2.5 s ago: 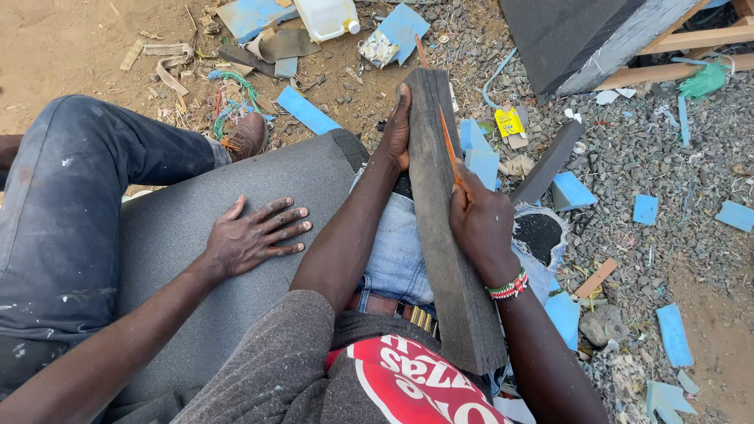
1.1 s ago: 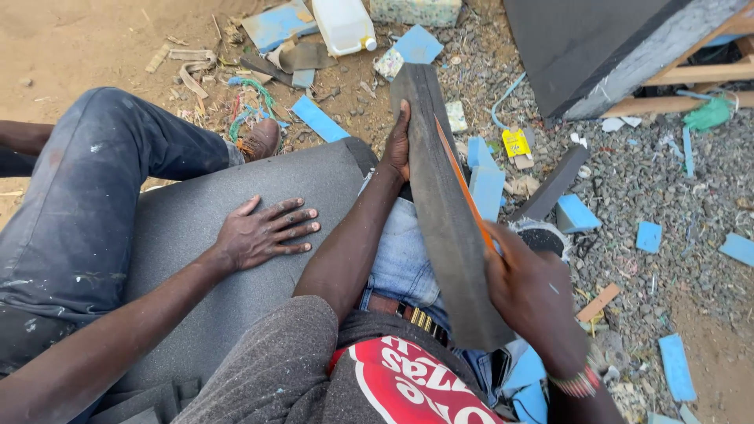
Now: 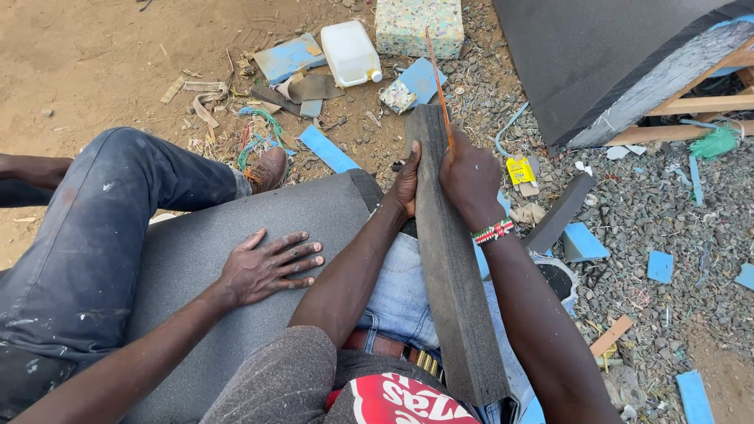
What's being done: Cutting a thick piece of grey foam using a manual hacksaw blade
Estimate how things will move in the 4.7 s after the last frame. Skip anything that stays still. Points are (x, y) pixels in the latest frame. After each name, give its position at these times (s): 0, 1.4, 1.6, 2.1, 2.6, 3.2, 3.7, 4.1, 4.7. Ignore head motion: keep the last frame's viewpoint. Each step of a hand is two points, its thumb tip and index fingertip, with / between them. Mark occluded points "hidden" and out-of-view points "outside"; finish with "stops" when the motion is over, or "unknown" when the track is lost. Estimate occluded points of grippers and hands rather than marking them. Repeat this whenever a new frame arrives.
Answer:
long grey foam block: (450, 257) (446, 254) (446, 255) (441, 237) (452, 211) (470, 224) (470, 221) (464, 217) (452, 235)
orange hacksaw blade: (441, 94) (443, 138) (445, 143) (529, 130) (657, 111) (637, 121) (579, 106) (544, 102) (467, 60)
left hand: (424, 140)/(452, 147) (422, 148)/(440, 153) (420, 147)/(438, 152) (392, 132)/(435, 133) (401, 195)/(457, 131) (443, 223)/(484, 142) (440, 210)/(471, 124) (446, 189)/(465, 121) (425, 113)/(453, 109)
right hand: (451, 151)/(448, 128) (458, 200)/(452, 176) (462, 214)/(454, 190) (537, 262)/(545, 233) (598, 281)/(629, 249) (585, 317)/(626, 272) (560, 245)/(589, 206) (527, 236)/(539, 233) (479, 148)/(481, 117)

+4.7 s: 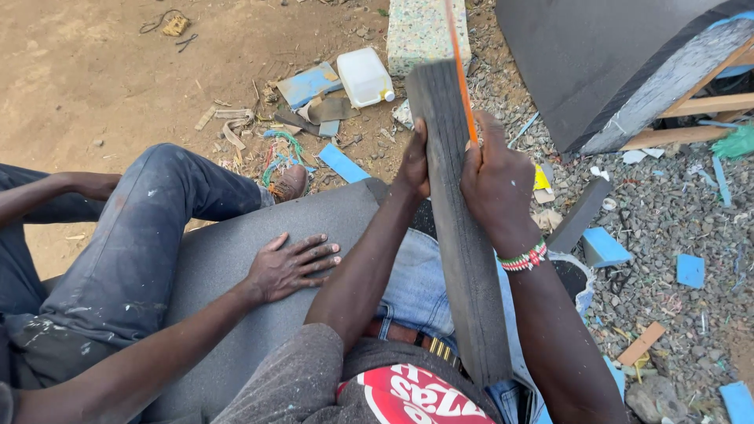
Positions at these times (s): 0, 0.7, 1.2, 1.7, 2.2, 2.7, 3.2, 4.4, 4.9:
long grey foam block: (459, 230) (461, 238) (455, 225) (453, 224) (451, 223) (445, 214) (440, 219) (447, 213) (426, 200)
orange hacksaw blade: (459, 65) (448, 124) (478, 178) (452, 131) (441, 109) (450, 174) (445, 175) (455, 196) (429, 171)
left hand: (428, 117)/(455, 113) (429, 140)/(452, 149) (435, 159)/(457, 167) (431, 163)/(454, 170) (432, 161)/(456, 165) (427, 163)/(451, 172) (471, 139)/(440, 102) (451, 140)/(443, 120) (455, 139)/(436, 140)
right hand: (476, 142)/(475, 114) (472, 185)/(462, 160) (493, 260)/(492, 231) (471, 200)/(462, 171) (457, 161)/(451, 137) (467, 227)/(459, 204) (456, 214)/(451, 190) (476, 250)/(469, 225) (448, 212)/(441, 191)

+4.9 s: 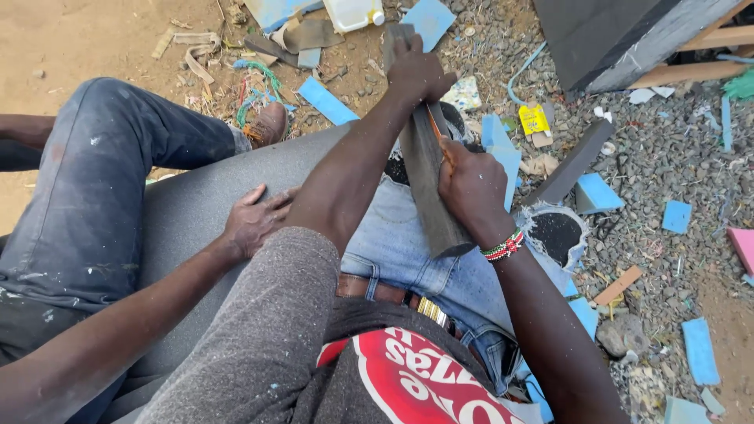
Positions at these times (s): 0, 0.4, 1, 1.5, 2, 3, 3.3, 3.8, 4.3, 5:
long grey foam block: (423, 147) (428, 152) (427, 146) (428, 147) (431, 148) (426, 145) (430, 152) (431, 132) (428, 123) (428, 131)
orange hacksaw blade: (430, 115) (434, 114) (434, 122) (444, 141) (448, 163) (440, 157) (449, 173) (455, 181) (443, 151) (447, 158)
left hand: (459, 74)/(437, 75) (461, 68)/(425, 75) (444, 82)/(416, 52) (441, 88)/(416, 56) (444, 85)/(415, 51) (459, 89)/(430, 86) (465, 90)/(433, 93) (457, 71)/(429, 87) (474, 93)/(432, 64) (472, 93)/(424, 65)
right hand: (449, 164)/(443, 140) (458, 151)/(454, 151) (451, 170)/(445, 145) (468, 205)/(461, 177) (470, 233)/(465, 205) (461, 210)/(455, 189) (471, 238)/(463, 209) (475, 251)/(473, 218) (458, 209)/(452, 184) (475, 213)/(462, 188)

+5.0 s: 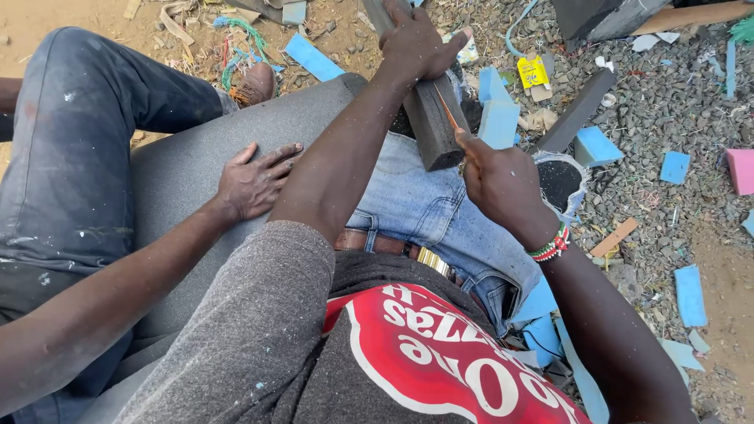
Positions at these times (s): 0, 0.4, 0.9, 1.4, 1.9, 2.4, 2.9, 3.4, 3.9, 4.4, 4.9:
long grey foam block: (422, 80) (424, 77) (417, 68) (415, 63) (421, 95) (433, 92) (430, 89) (432, 88) (430, 98) stops
orange hacksaw blade: (443, 102) (450, 123) (462, 157) (476, 179) (558, 74) outside outside outside outside outside outside
left hand: (469, 34)/(416, 5) (465, 34)/(415, 5) (455, 25)/(405, 3) (445, 8)/(417, 13) (447, 69)/(428, 43) (433, 74)/(406, 51) (432, 78)/(408, 50) (430, 78)/(405, 53) outside outside outside
right hand: (474, 161)/(460, 135) (483, 189)/(469, 160) (489, 226)/(478, 195) (522, 283)/(507, 241) (607, 223)/(619, 175) (458, 54)/(455, 17) (447, 12)/outside (451, 21)/outside (443, 31)/(443, 3) (445, 41)/(437, 15) (449, 61)/(443, 35)

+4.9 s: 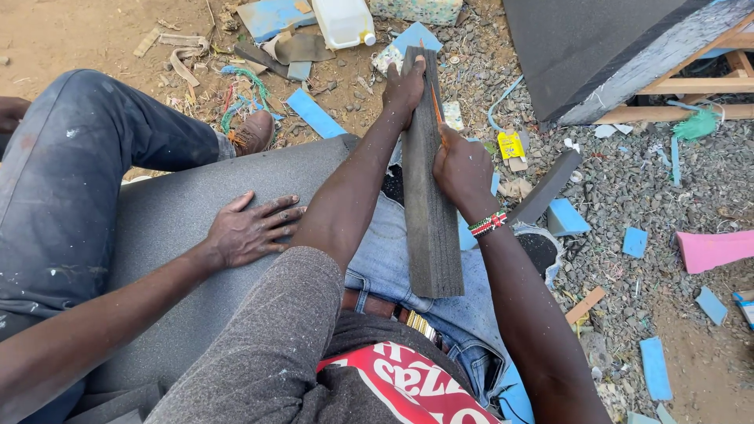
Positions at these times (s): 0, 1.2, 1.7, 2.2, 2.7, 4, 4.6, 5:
long grey foam block: (426, 174) (430, 172) (423, 176) (424, 180) (425, 178) (422, 151) (415, 130) (414, 140)
orange hacksaw blade: (432, 94) (445, 105) (444, 122) (443, 139) (444, 158) (443, 147) (437, 144) (439, 160)
left hand: (420, 56)/(392, 62) (425, 152)/(408, 135) (454, 84)/(452, 97) (454, 89)/(443, 99) (452, 92)/(446, 93) (448, 100)/(432, 73) (433, 84)/(420, 54) (442, 115)/(430, 110)
right hand: (447, 148)/(442, 125) (448, 158)/(448, 135) (441, 162)/(440, 139) (448, 181)/(445, 156) (452, 208)/(449, 185) (452, 191)/(449, 167) (448, 190)/(443, 168) (449, 191)/(442, 166)

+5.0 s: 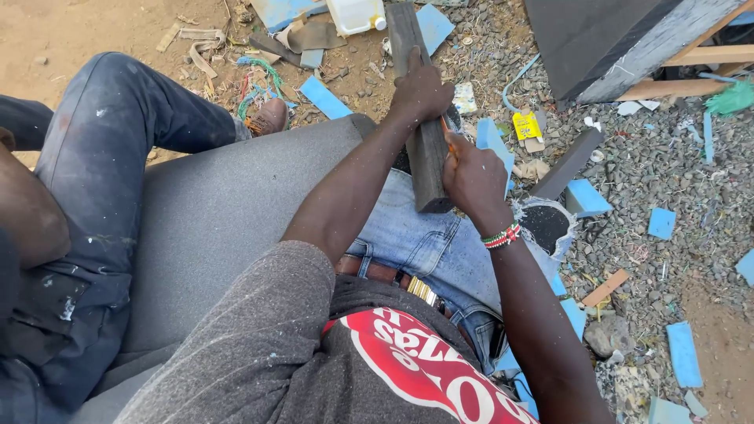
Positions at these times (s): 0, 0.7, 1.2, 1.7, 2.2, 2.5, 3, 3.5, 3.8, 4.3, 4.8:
long grey foam block: (422, 112) (425, 103) (411, 97) (420, 100) (424, 104) (423, 103) (420, 111) (439, 133) (439, 172) (447, 182) (448, 183)
orange hacksaw blade: (445, 127) (451, 134) (441, 117) (447, 125) (456, 146) (462, 168) (473, 214) (524, 104) (483, 64) (463, 96) (455, 74)
left hand: (449, 84)/(438, 80) (446, 87)/(444, 81) (439, 67)/(420, 63) (450, 72)/(421, 58) (448, 72)/(417, 56) (443, 70)/(412, 58) (434, 69)/(424, 86) (466, 138)/(425, 88) (462, 172)/(439, 129) (450, 56)/(442, 34) (440, 65)/(446, 39)
right hand: (455, 158)/(449, 134) (465, 186)/(460, 160) (454, 148)/(443, 132) (463, 161)/(455, 144) (482, 196)/(470, 175) (487, 226)/(478, 200) (498, 304)/(493, 268) (552, 239)/(550, 203) (475, 175)/(485, 141) (467, 182)/(473, 152) (463, 137)/(465, 111)

